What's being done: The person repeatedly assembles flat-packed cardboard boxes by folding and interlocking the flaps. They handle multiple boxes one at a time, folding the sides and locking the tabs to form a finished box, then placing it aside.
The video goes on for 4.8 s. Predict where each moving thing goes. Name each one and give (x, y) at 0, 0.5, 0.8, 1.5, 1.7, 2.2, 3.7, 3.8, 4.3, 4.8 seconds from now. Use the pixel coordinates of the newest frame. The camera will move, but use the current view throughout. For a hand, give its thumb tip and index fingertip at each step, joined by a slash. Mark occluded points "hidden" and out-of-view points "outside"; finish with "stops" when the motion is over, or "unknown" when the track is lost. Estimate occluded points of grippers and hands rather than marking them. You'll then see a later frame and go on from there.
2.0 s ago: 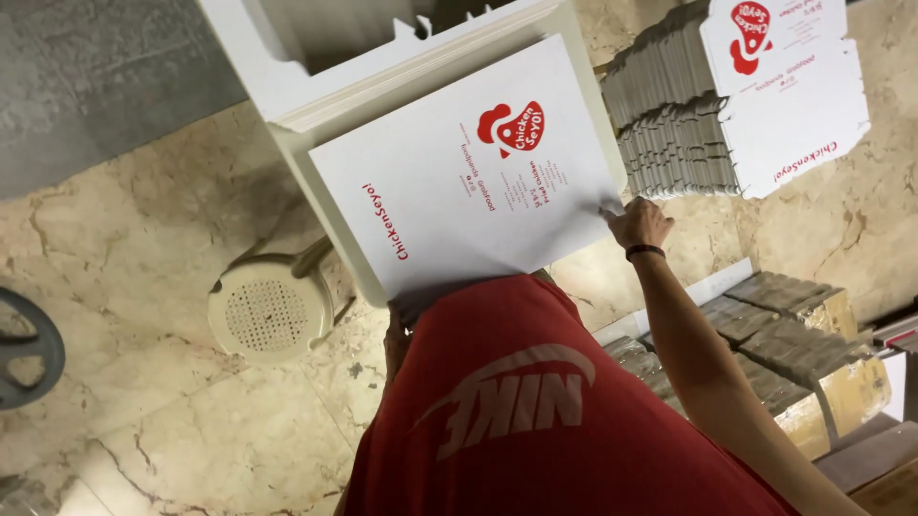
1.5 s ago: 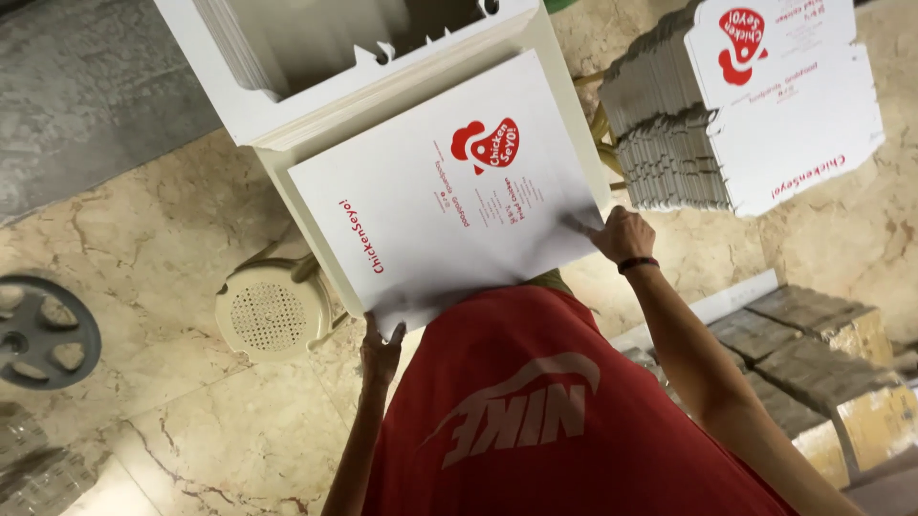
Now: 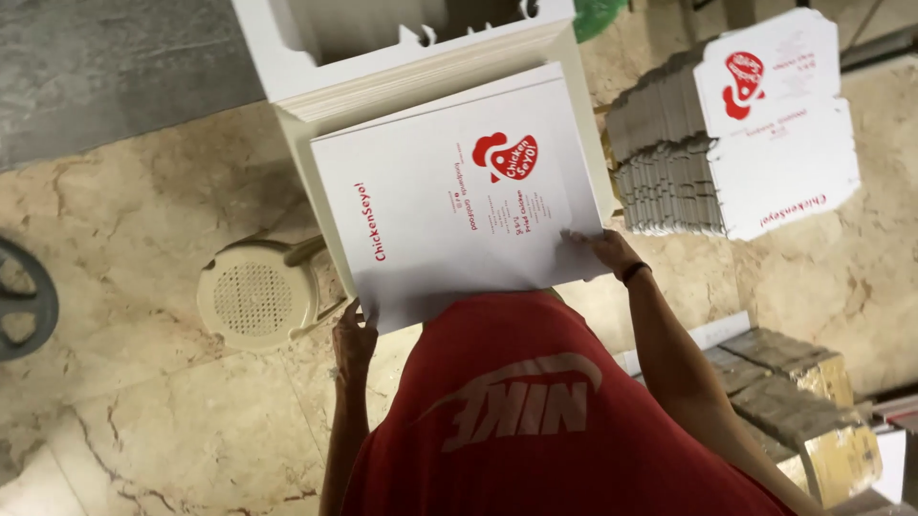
bunch of printed ChickenSeyo cardboard box blanks: (459, 201) (459, 191) (461, 190) (460, 191) (461, 189) (464, 190) (464, 224) stops
left hand: (379, 308)/(363, 297) (387, 308)/(368, 292) (387, 311)/(368, 294) (391, 309)/(370, 291) (392, 308)/(369, 289) (379, 303)/(364, 286) (345, 169)/(328, 161) (385, 169)/(387, 142) (460, 149)/(454, 143) (331, 189)/(324, 176)
right hand: (578, 236)/(577, 241) (580, 229)/(600, 212) (583, 227)/(601, 210) (583, 226)/(601, 210) (585, 222)/(602, 210) (590, 231)/(588, 231) (577, 256)/(568, 272) (569, 262)/(566, 274) (570, 256)/(568, 266) (573, 253)/(572, 260)

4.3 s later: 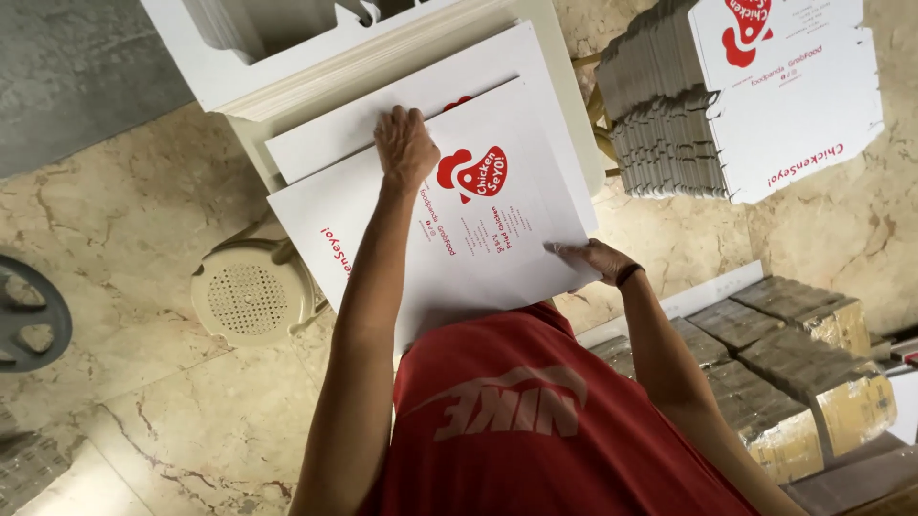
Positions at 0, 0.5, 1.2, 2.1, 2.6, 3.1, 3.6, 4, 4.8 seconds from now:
bunch of printed ChickenSeyo cardboard box blanks: (433, 215) (435, 211) (430, 184) (438, 178) (439, 189) (437, 200) (439, 202) (437, 205) (431, 208)
left hand: (426, 135)/(419, 128) (293, 193)/(284, 179) (542, 183)/(511, 123) (519, 178)/(507, 114) (501, 181)/(502, 124) (472, 248)/(494, 207) (462, 267)/(501, 208) (465, 244)/(506, 192) (472, 258)/(506, 192)
right hand: (551, 244)/(552, 252) (556, 239)/(557, 245) (561, 223)/(576, 234) (529, 65)/(523, 89) (510, 85)/(526, 104) (597, 213)/(590, 222) (537, 264)/(535, 264) (533, 267)/(524, 257) (530, 289)/(520, 276)

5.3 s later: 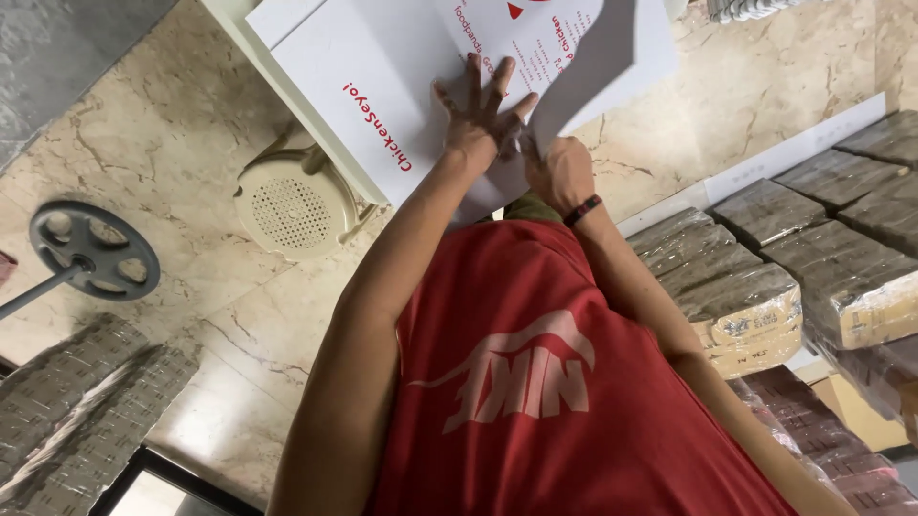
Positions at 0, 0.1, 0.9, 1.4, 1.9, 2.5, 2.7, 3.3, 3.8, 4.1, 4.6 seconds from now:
bunch of printed ChickenSeyo cardboard box blanks: (456, 72) (455, 67) (492, 83) (494, 99) (508, 58) (541, 80) (543, 105) (488, 76) (491, 71) (487, 58) (493, 28)
left hand: (515, 150)/(532, 97) (515, 156)/(533, 99) (477, 132)/(516, 98) (433, 196)/(441, 118) (448, 153)/(448, 94) (455, 67)/(427, 45) (445, 141)/(436, 135) (531, 175)/(526, 169) (552, 189)/(520, 172) (536, 163)/(532, 161) (554, 144)/(544, 134)
right hand: (523, 137)/(551, 171) (520, 140)/(541, 170) (572, 148)/(571, 149) (479, 207)/(469, 203) (495, 216)/(495, 198) (553, 182)/(567, 175) (592, 184)/(600, 172) (730, 56)/(743, 35) outside outside outside

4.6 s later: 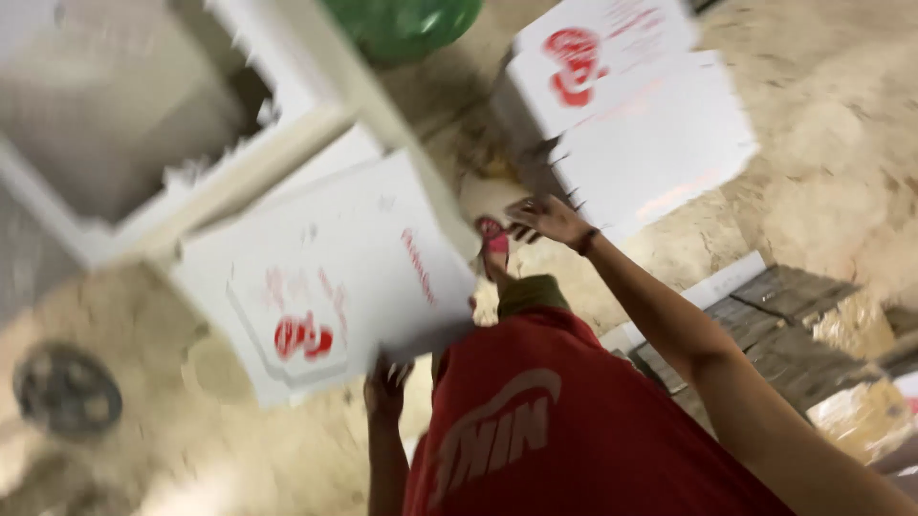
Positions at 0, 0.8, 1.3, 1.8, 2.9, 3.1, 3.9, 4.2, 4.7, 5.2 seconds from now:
bunch of printed ChickenSeyo cardboard box blanks: (333, 280) (320, 297) (314, 297) (316, 298) (316, 297) (318, 296) (316, 299) (314, 304) (326, 297) (310, 297)
left hand: (381, 358)/(381, 346) (388, 332)/(384, 313) (388, 289)/(390, 246) (399, 308)/(406, 264) (406, 291)/(404, 249) (404, 299)/(402, 248) (426, 317)/(399, 258) (406, 297)/(397, 250) (376, 328)/(402, 280) (364, 328)/(397, 284)
right hand: (504, 212)/(503, 219) (402, 233)/(436, 228) (389, 245)/(422, 258) (403, 291)/(424, 285) (406, 276)/(420, 280) (408, 294)/(405, 286) (436, 332)/(441, 344) (431, 319)/(436, 332) (409, 322)/(416, 336) (384, 346)/(398, 367)

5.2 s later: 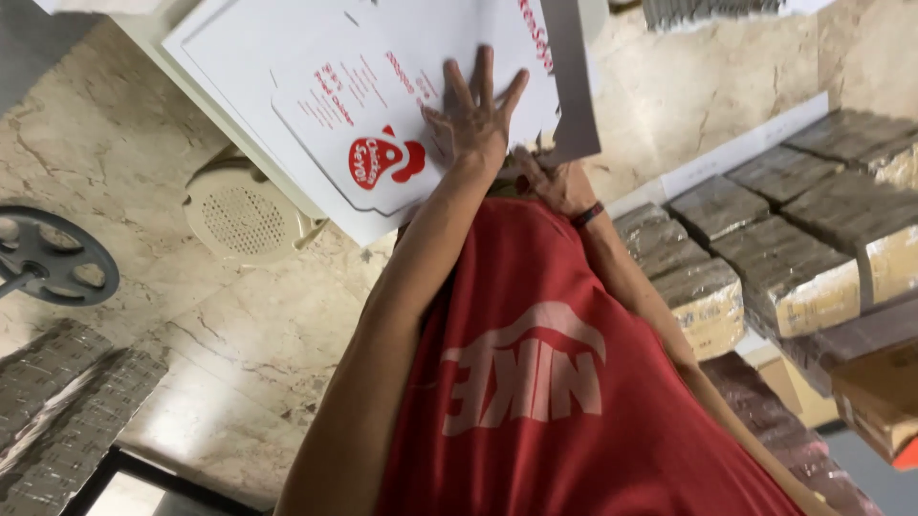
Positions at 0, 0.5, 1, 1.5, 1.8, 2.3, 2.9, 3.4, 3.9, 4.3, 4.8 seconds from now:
bunch of printed ChickenSeyo cardboard box blanks: (409, 89) (420, 95) (423, 94) (421, 87) (423, 94) (421, 86) (413, 77) (420, 70) (426, 72) (431, 76) (432, 78)
left hand: (474, 140)/(524, 75) (463, 174)/(459, 96) (455, 170)/(455, 94) (438, 163)/(455, 89) (438, 161)/(458, 88) (436, 162)/(458, 89) (348, 204)/(296, 188) (366, 202)/(315, 210) (366, 211)/(324, 216) (351, 203)/(305, 202) (348, 224)/(294, 233)
right hand: (518, 155)/(526, 186) (485, 165)/(475, 175) (470, 171)/(470, 199) (474, 172)/(486, 200) (475, 169)/(470, 210) (473, 183)/(464, 224) (549, 125)/(555, 132) (549, 42)/(591, 27) (552, 29)/(587, 2) (566, 10)/outside outside

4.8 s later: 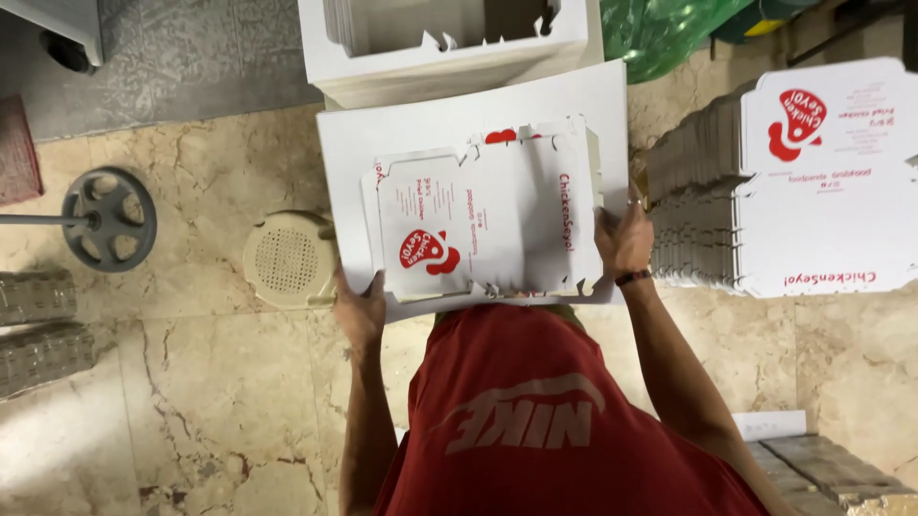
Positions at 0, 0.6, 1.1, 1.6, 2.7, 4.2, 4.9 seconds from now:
bunch of printed ChickenSeyo cardboard box blanks: (485, 218) (486, 212) (486, 212) (486, 212) (479, 227) (886, 162) (850, 173)
white cardboard offcut frame: (479, 193) outside outside outside outside stops
left hand: (380, 267)/(341, 253) (299, 20)/outside outside (353, 73)/(357, 51) (394, 235)/(384, 213) (837, 72)/(857, 16) (796, 89)/(786, 57)
right hand: (598, 209)/(627, 180) outside outside (531, 52)/(536, 35) (567, 220)/(575, 209) (913, 257)/(888, 286) outside

